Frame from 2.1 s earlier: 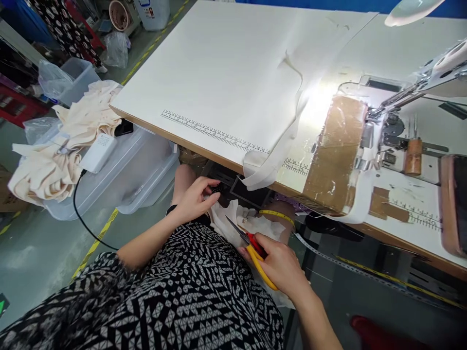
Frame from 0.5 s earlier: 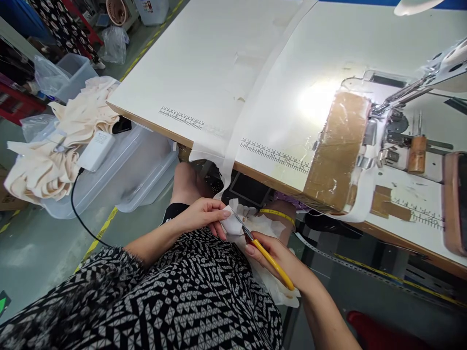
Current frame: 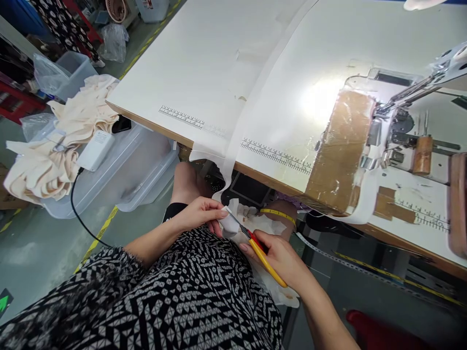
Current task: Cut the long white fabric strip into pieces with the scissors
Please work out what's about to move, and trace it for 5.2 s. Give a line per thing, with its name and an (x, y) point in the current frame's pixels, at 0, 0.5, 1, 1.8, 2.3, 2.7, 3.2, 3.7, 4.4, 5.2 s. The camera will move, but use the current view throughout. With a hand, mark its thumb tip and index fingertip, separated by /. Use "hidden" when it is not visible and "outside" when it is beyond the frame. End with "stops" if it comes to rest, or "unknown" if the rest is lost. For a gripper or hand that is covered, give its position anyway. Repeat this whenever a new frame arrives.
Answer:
yellow and red handled scissors: (256, 246) (255, 244) (288, 258) (270, 254) (260, 251) (251, 239) (247, 237) (242, 234) (275, 255) (268, 255)
long white fabric strip: (245, 109) (248, 109) (257, 86) (260, 104) (261, 116) (256, 118) (255, 117) (258, 115) (251, 105) (223, 98)
left hand: (232, 212)/(226, 221) (236, 215)/(228, 224) (246, 138)/(244, 123) (224, 198)/(218, 202) (218, 213)/(215, 220) (216, 212)/(213, 220) (215, 211)/(213, 220) (218, 213)/(213, 222) (203, 180)/(203, 186) (233, 222)/(227, 225)
right hand: (240, 244)/(263, 252) (238, 241)/(258, 249) (267, 245)/(268, 245) unknown

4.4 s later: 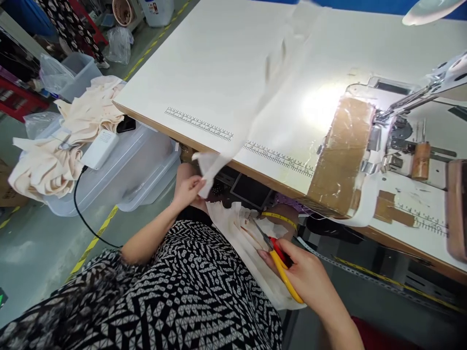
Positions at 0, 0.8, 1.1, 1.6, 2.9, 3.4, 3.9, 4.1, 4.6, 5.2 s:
yellow and red handled scissors: (277, 257) (270, 256) (260, 251) (257, 247) (285, 258) (302, 284) (319, 310) (269, 264) (250, 241) (245, 235)
long white fabric strip: (255, 109) (229, 102) (225, 108) (223, 107) (227, 100) (234, 125) (258, 122) stops
left hand: (206, 181)/(205, 187) (236, 223)/(230, 226) (237, 219)/(229, 226) (233, 217)/(226, 225) (225, 151)/(224, 137) (232, 108)/(232, 116) (231, 210)/(224, 215) (227, 214)/(220, 219) (220, 214)/(217, 220) (220, 214)/(216, 222)
right hand: (260, 250)/(281, 264) (252, 251)/(264, 260) (244, 249)/(256, 257) (241, 246)/(261, 252) (263, 245)/(267, 248) unknown

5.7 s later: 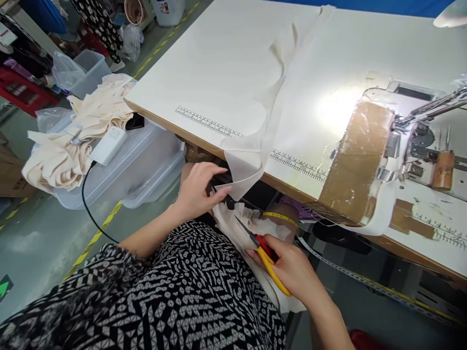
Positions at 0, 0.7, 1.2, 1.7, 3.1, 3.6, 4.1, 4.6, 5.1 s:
yellow and red handled scissors: (263, 252) (294, 272) (277, 258) (272, 255) (311, 269) (320, 290) (329, 309) (265, 254) (260, 250)
long white fabric strip: (271, 115) (254, 113) (258, 112) (257, 113) (272, 100) (260, 125) (290, 125) stops
left hand: (229, 188)/(227, 176) (242, 234)/(251, 230) (253, 219)/(244, 225) (247, 217)/(238, 223) (268, 159)/(268, 146) (273, 103)/(265, 114) (240, 223)/(232, 226) (230, 219)/(227, 225) (231, 219)/(229, 225)
right hand: (248, 248)/(269, 258) (272, 261)/(284, 274) (259, 254)/(269, 263) (253, 251)/(271, 260) (282, 250)/(284, 252) unknown

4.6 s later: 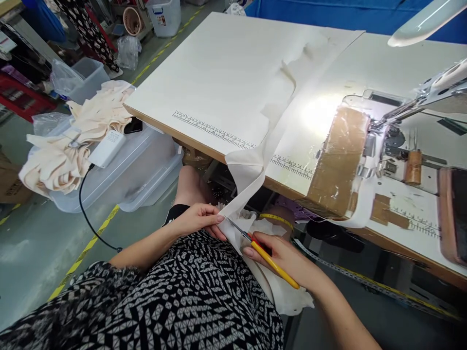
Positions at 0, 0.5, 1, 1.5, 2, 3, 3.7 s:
yellow and red handled scissors: (260, 250) (256, 247) (250, 241) (265, 255) (292, 268) (265, 250) (259, 246)
long white fabric strip: (276, 128) (276, 129) (276, 130) (277, 125) (265, 118) (257, 118) (257, 119)
left hand: (226, 217)/(223, 223) (227, 217)/(225, 223) (228, 217)/(222, 226) (235, 192)/(235, 183) (218, 214)/(218, 214) (239, 215)/(232, 223) (239, 217)/(231, 225)
right hand: (241, 249)/(259, 255) (241, 243)/(263, 252) (236, 238)/(256, 247) (247, 249)/(268, 260) (270, 260)/(282, 271) (248, 249)/(263, 258) (244, 246)/(264, 253)

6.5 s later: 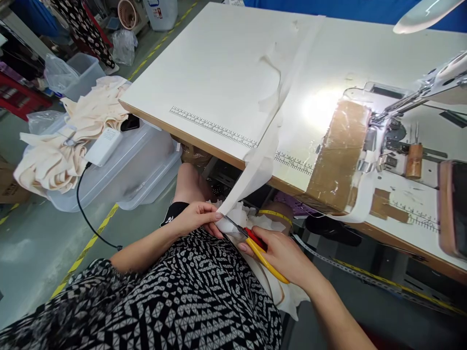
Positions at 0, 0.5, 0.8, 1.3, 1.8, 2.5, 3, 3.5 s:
yellow and red handled scissors: (253, 243) (253, 240) (251, 238) (278, 254) (277, 257) (265, 250) (259, 245) (255, 242)
long white fabric strip: (273, 122) (277, 121) (278, 119) (269, 116) (257, 115) stops
left hand: (225, 215)/(222, 220) (225, 216)/(222, 222) (226, 216)/(223, 223) (224, 182)/(222, 188) (235, 232)/(241, 229) (240, 214)/(231, 224) (237, 213)/(229, 222) (238, 217)/(228, 224)
right hand: (238, 242)/(259, 249) (239, 240)/(260, 248) (238, 237)/(259, 246) (261, 253)/(279, 264) (257, 250)/(269, 261) (247, 247)/(259, 256) (243, 244)/(262, 253) (240, 241)/(260, 249)

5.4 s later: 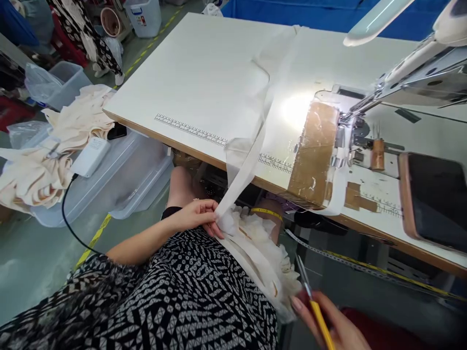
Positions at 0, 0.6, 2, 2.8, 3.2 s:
yellow and red handled scissors: (314, 303) (251, 247) (248, 244) (267, 252) (260, 248)
long white fabric strip: (260, 124) (261, 125) (264, 126) (225, 106) (227, 109)
left hand: (225, 214)/(218, 218) (218, 217)/(215, 224) (213, 197)/(212, 186) (224, 228)/(228, 225) (230, 215)/(223, 222)
right hand: (285, 298)/(288, 295) (234, 249)/(253, 253) (234, 241)/(256, 250) (248, 249)/(261, 257) (243, 246)/(257, 255)

